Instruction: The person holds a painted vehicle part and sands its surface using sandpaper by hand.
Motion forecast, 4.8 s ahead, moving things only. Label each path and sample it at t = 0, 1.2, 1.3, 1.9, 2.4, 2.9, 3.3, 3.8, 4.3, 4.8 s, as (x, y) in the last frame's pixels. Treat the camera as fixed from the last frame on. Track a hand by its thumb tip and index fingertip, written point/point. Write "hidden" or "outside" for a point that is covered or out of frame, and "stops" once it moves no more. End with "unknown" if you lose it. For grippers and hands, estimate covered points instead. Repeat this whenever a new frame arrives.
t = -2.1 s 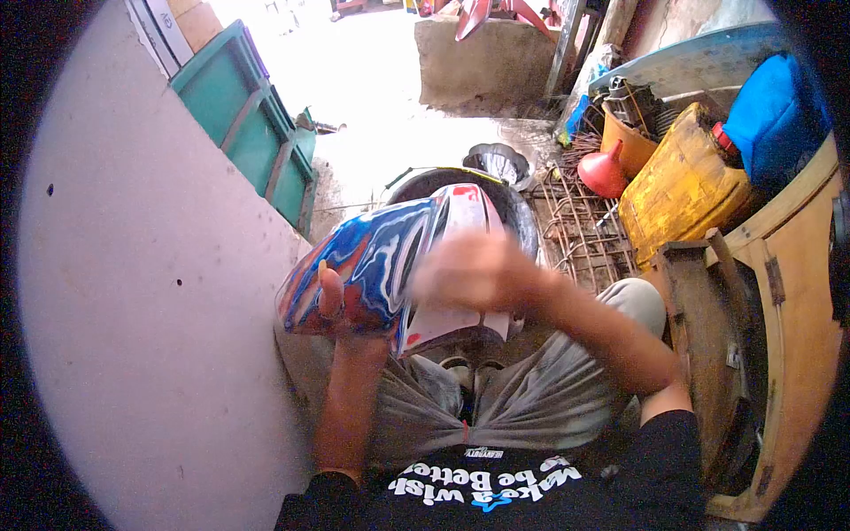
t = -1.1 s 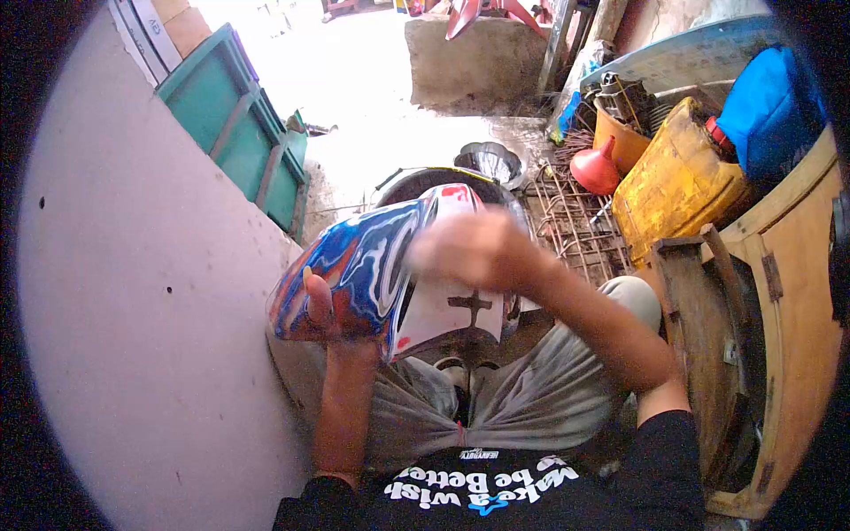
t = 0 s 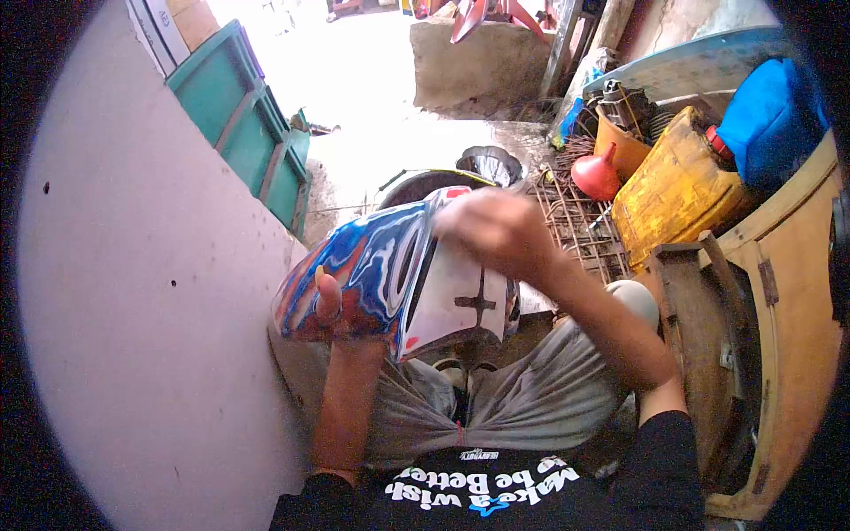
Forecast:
blue, red and white painted vehicle fairing: (396, 275) (390, 274) (393, 275) (367, 275) (363, 273) (363, 270) (360, 274) (342, 267) (371, 247) (382, 270)
small folded gray sandpaper: (438, 223) (413, 270) (465, 209) hidden hidden hidden (454, 187) (348, 295) (358, 302) (413, 235)
left hand: (311, 282)/(367, 236) (312, 278)/(373, 237) (312, 274)/(380, 232) (260, 299)/(312, 235) (271, 297)/(321, 234) (271, 295)/(324, 228) (262, 294)/(324, 233) (291, 285)/(357, 231) (303, 284)/(366, 229) (301, 268)/(364, 221)
right hand: (455, 237)/(446, 226) (435, 272)/(422, 267) (462, 209)/(454, 198) (469, 235)/(468, 232) (466, 260)/(466, 254) (465, 249)/(465, 251) (446, 187)/(455, 180) (378, 291)/(350, 277) (379, 299)/(356, 289) (433, 244)/(416, 235)

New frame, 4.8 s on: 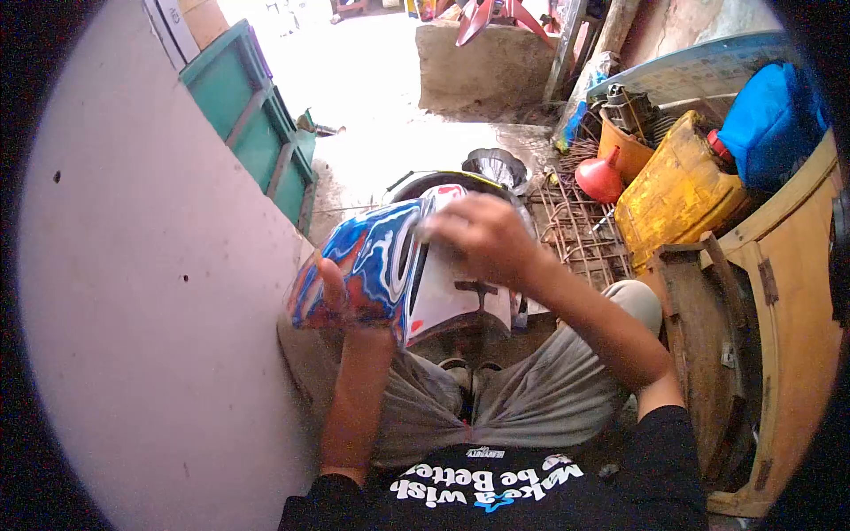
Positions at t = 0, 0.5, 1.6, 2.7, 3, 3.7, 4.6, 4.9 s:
small folded gray sandpaper: (425, 234) (413, 271) (459, 208) (431, 238) (446, 220) (404, 270) (390, 299) (398, 323)
right hand: (445, 243)/(428, 233) (430, 273)/(421, 264) (460, 207)/(457, 199) (446, 246)/(438, 238) (448, 220)/(442, 212) (421, 272)/(411, 261) (420, 293)/(397, 284) (421, 314)/(402, 307)

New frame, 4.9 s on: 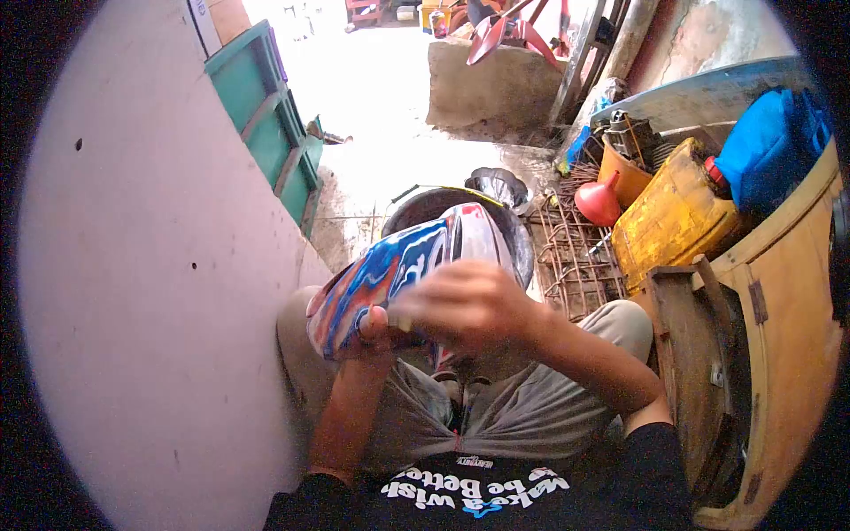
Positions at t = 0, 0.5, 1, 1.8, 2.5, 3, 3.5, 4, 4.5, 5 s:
blue, red and white painted vehicle fairing: (392, 272) (405, 278) (403, 270) (415, 281) (396, 283) (424, 289) (404, 261) (409, 266) (413, 273) (412, 266)
small folded gray sandpaper: (400, 325) (449, 245) (395, 350) (451, 237) (412, 278) (445, 243) (404, 296) (407, 298) (457, 237) (407, 335)
left hand: (318, 292)/(377, 245) (333, 277)/(407, 235) (330, 266)/(397, 228) (332, 288)/(408, 241) (331, 298)/(404, 254) (329, 295)/(420, 249) (337, 287)/(400, 266) (338, 283)/(408, 232) (331, 267)/(405, 233) (329, 273)/(398, 231)
right hand: (422, 318)/(405, 310) (443, 247)/(436, 232) (424, 339)/(412, 331) (448, 237)/(438, 226) (431, 284)/(419, 271) (444, 244)/(432, 231) (430, 292)/(415, 283) (431, 305)/(420, 291) (452, 240)/(447, 227) (428, 323)/(424, 318)

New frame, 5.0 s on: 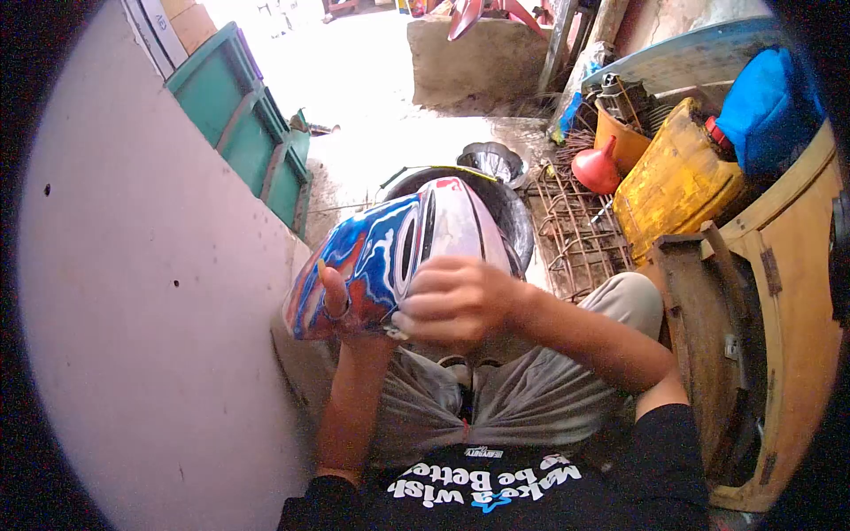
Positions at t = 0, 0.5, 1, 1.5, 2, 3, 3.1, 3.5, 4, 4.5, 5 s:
blue, red and white painted vehicle fairing: (397, 256) (407, 270) (400, 270) (389, 265) (412, 283) (392, 252) (412, 282) (393, 255) (395, 259) (394, 252) (397, 265)
small folded gray sandpaper: (397, 331) (450, 216) (419, 248) (396, 271) (432, 223) (387, 318) (433, 226) (397, 297) (415, 241) (393, 339) (446, 220)
left hand: (309, 274)/(381, 220) (315, 283)/(391, 227) (324, 289)/(387, 233) (323, 293)/(392, 237) (313, 323)/(401, 241) (345, 308)/(406, 254) (349, 317)/(418, 236) (309, 278)/(388, 230) (309, 269)/(378, 216) (316, 272)/(392, 223) (318, 275)/(392, 226)
right hand: (419, 316)/(414, 312) (447, 213)/(447, 209) (433, 248)/(423, 244) (421, 272)/(408, 262) (432, 231)/(418, 224) (410, 298)/(393, 292) (432, 225)/(418, 215) (418, 303)/(408, 286) (430, 251)/(417, 241) (420, 336)/(404, 330) (445, 238)/(432, 227)

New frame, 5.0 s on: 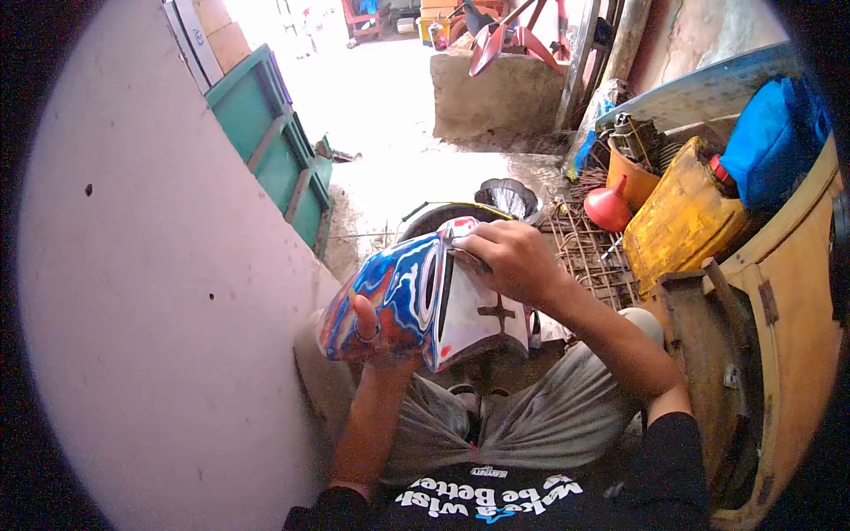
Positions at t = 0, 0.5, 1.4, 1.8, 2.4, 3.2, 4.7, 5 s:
small folded gray sandpaper: (466, 258) (416, 365) (417, 372) (426, 345) (420, 342) (457, 265) (463, 250) (466, 253)
right hand: (465, 274)/(453, 263) (444, 363)/(428, 360) (438, 368)/(427, 368) (439, 333)/(432, 331) (444, 331)/(435, 324) (459, 271)/(452, 261) (467, 262)/(466, 253) (465, 265)/(459, 261)

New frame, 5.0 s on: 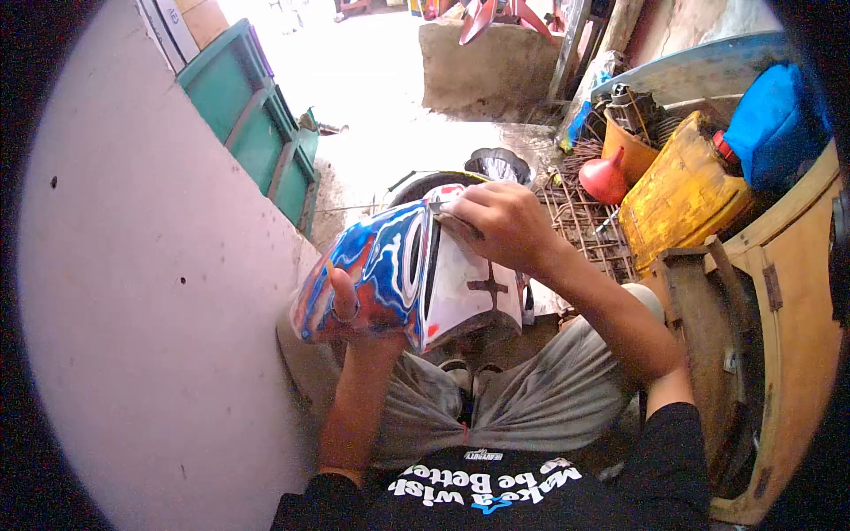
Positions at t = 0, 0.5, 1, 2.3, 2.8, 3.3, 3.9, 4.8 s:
small folded gray sandpaper: (454, 223) (414, 288) (397, 329) (401, 357) (453, 226) (400, 360) (393, 339) (416, 258)
left hand: (323, 271)/(396, 226) (342, 303)/(412, 235) (320, 282)/(400, 237) (318, 276)/(394, 231) (311, 291)/(394, 236) (329, 281)/(396, 234) (325, 292)/(400, 237) (342, 301)/(406, 232)
right hand: (453, 237)/(447, 232) (432, 282)/(418, 276) (423, 322)/(413, 312) (428, 353)/(417, 355) (453, 233)/(448, 224) (429, 301)/(417, 295) (423, 331)/(416, 327) (436, 261)/(426, 251)

